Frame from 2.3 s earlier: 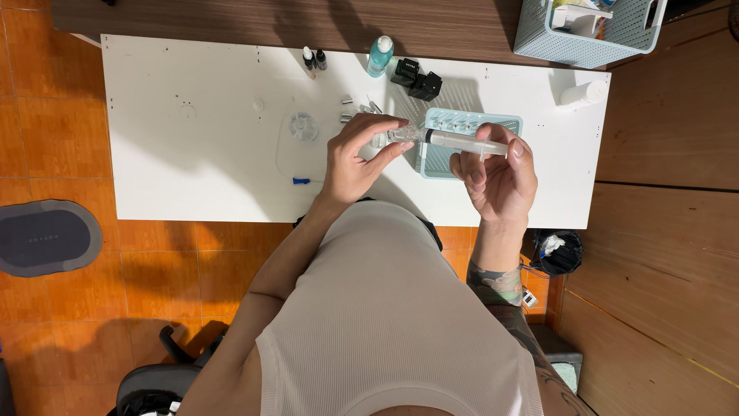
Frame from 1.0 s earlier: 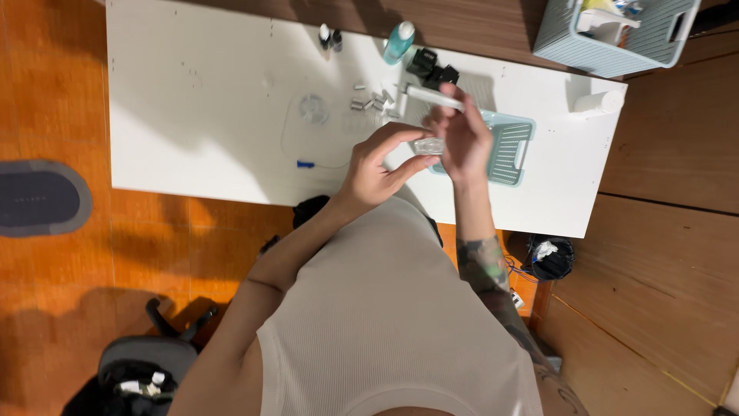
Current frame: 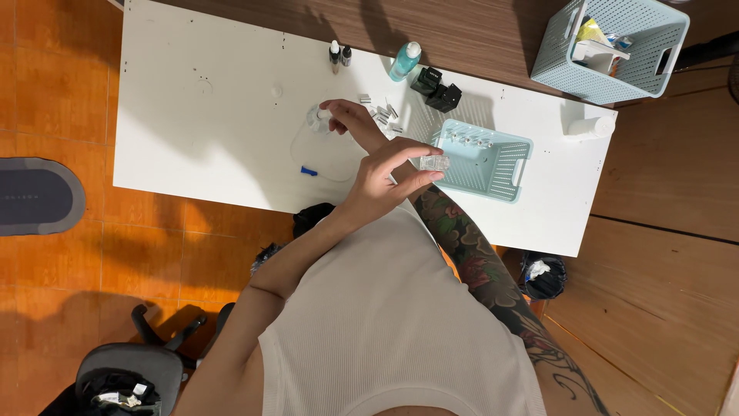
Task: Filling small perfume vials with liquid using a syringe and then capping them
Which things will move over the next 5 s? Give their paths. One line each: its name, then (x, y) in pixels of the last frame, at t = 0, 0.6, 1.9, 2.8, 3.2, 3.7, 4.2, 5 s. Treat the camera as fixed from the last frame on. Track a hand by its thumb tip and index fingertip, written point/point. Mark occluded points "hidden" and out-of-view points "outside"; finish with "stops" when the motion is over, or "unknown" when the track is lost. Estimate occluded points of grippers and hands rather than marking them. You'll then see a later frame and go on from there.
clear plastic syringe: (324, 114) (311, 119) (412, 149) (409, 178) stops
small clear glass vial: (433, 163) (435, 164) (380, 126) (394, 122) (406, 126) (423, 137) (426, 143) (428, 147)
silver spray cap: hidden hidden hidden hidden (406, 131) (504, 124) (479, 138) (459, 144)
left hand: (438, 173)/(438, 151) (440, 173)/(440, 154) (386, 135)/(375, 119) (400, 134)/(390, 115) (411, 138)/(404, 119) (430, 149)/(426, 126) (434, 154)/(430, 131) (439, 157)/(437, 137)
right hand: (332, 105)/(322, 107) (332, 103)/(324, 104) (390, 156)/(391, 150) (403, 139)/(404, 130) (402, 133)/(405, 129) (507, 125)/(502, 110) (480, 143)/(477, 125) (442, 154)/(455, 132)

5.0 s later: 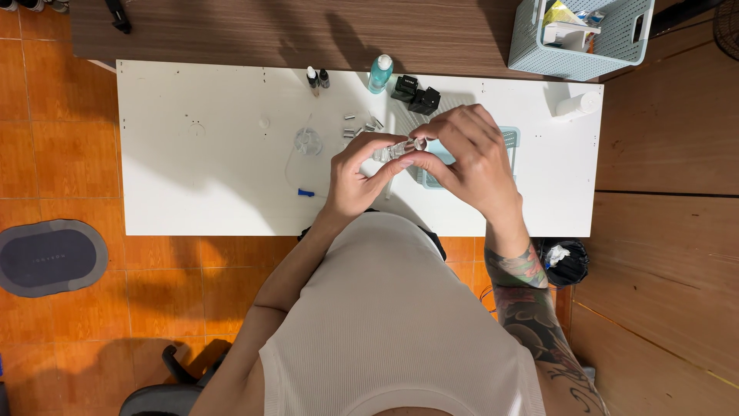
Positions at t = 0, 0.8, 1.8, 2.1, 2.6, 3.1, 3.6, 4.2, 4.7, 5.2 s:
small clear glass vial: (396, 151) (404, 153) (405, 158) (407, 161) (407, 156) (411, 160) (433, 155) (494, 152) (492, 141) (485, 142)
silver spray cap: (417, 144) (420, 149) (423, 155) (425, 161) (427, 154) (432, 162) (458, 159) (499, 146) (495, 137) (488, 139)
left hand: (409, 159)/(403, 141) (411, 164)/(407, 144) (411, 167)/(407, 149) (412, 165)/(407, 150) (413, 161)/(407, 147) (420, 164)/(418, 149) (432, 167)/(412, 113) (397, 157)/(391, 128) (392, 156)/(383, 134) (391, 161)/(381, 134)
right hand: (403, 156)/(411, 134) (406, 164)/(425, 118) (410, 160)/(413, 145) (409, 167)/(410, 147) (407, 160)/(417, 142) (417, 165)/(422, 151) (438, 164)/(449, 145) (491, 149)/(495, 141) (490, 139)/(493, 134) (485, 144)/(487, 141)

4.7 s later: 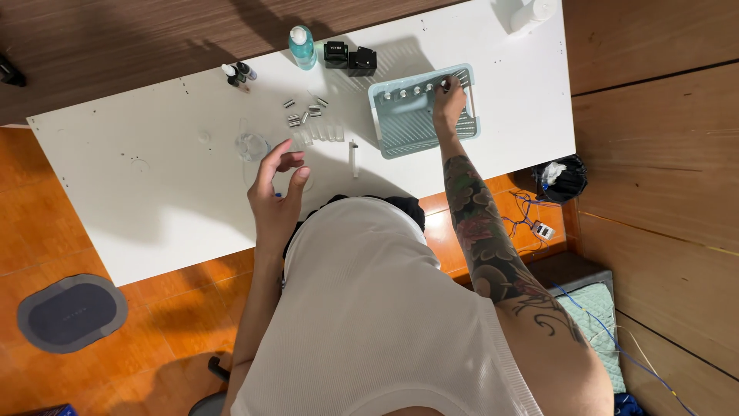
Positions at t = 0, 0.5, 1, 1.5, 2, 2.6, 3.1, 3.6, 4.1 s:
clear plastic syringe: (353, 159) (353, 159) (353, 159) (353, 159) (350, 172) (351, 161) (337, 144) (329, 155) (320, 167)
small clear glass vial: (442, 88) (438, 89) (407, 104) stops
silver spray cap: (445, 83) (440, 85) (407, 101) stops
clear tube with blue connector: (281, 195) (281, 195) (281, 195) (281, 195) (269, 195) (296, 172) (243, 172) (234, 181) (238, 191)
left hand: (304, 167)/(291, 143) (309, 169)/(289, 143) (274, 173)/(274, 170) (306, 177)/(300, 181) (314, 182)/(303, 180) (297, 174)/(302, 169) (268, 159)/(278, 156) (273, 162)/(280, 155) (268, 168)/(277, 156)
right hand: (441, 86)/(443, 79) (440, 90)/(442, 87) (409, 146)/(405, 138) (335, 164)/(357, 155) (348, 180)/(356, 174) (360, 169)/(355, 160) (336, 146)/(331, 130) (324, 159)/(322, 139) (317, 169)/(313, 154)

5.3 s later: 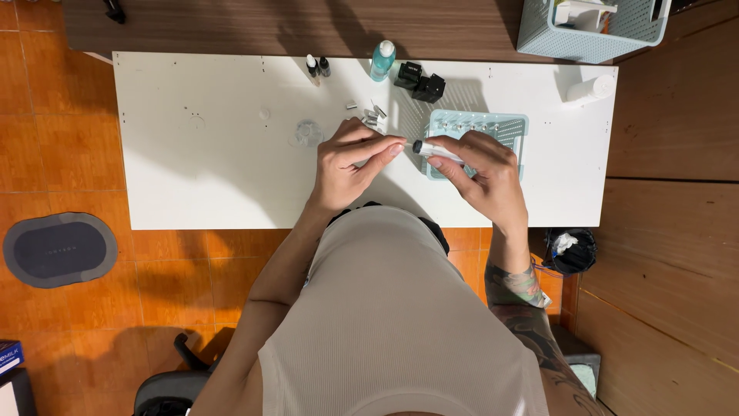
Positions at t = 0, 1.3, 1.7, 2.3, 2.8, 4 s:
clear plastic syringe: (439, 153) (437, 158) (475, 145) (507, 133) (498, 141) (499, 138)
clear tube with blue connector: (406, 144) (405, 150) (400, 134) (418, 127) (412, 129) (413, 112)
left hand: (398, 145)/(405, 140) (397, 150)/(404, 145) (395, 159)/(399, 144) (377, 153)/(394, 157) (380, 148)/(396, 152) (369, 149)/(384, 120)
right hand: (430, 156)/(428, 140) (427, 161)/(423, 144) (458, 151)/(480, 138) (528, 129)/(519, 131) (515, 139)/(508, 140) (517, 135)/(508, 137)

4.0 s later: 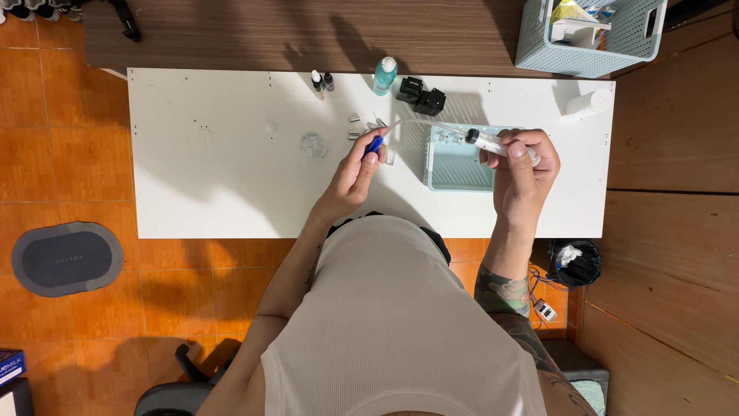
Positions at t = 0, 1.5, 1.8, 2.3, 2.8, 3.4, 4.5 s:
clear plastic syringe: (498, 146) (424, 162) (426, 164) (409, 157) (398, 156) (400, 165) (404, 166)
clear tube with blue connector: (413, 120) (362, 134) (359, 137) (349, 131) (340, 123) stops
left hand: (371, 156)/(386, 129) (386, 143)/(393, 136) (389, 144)/(397, 140) (382, 149)/(402, 129) (381, 152)/(396, 125) (379, 160)/(391, 141) (377, 157)/(390, 137)
right hand: (515, 143)/(507, 145) (434, 165)/(428, 162) (434, 168)/(428, 164) (424, 169)/(436, 148) (426, 171)/(436, 172) (431, 185)/(441, 189) (448, 201)/(461, 206)

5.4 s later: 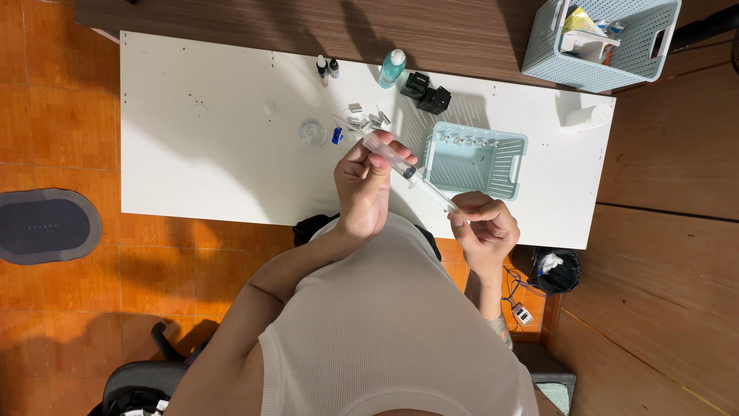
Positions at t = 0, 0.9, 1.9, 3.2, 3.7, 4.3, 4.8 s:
clear tube with blue connector: (338, 118) (339, 95) (362, 92) (364, 87) (346, 79) (352, 68) (359, 68)
left hand: (376, 155)/(390, 137) (377, 156)/(395, 119) (392, 166)/(416, 146) (409, 175)/(418, 144) (394, 160)/(403, 135) (395, 150)/(404, 125) (399, 150)/(410, 126)
right hand: (453, 213)/(465, 219) (429, 216)/(442, 218) (411, 208)/(408, 205) (405, 200)/(408, 192) stops

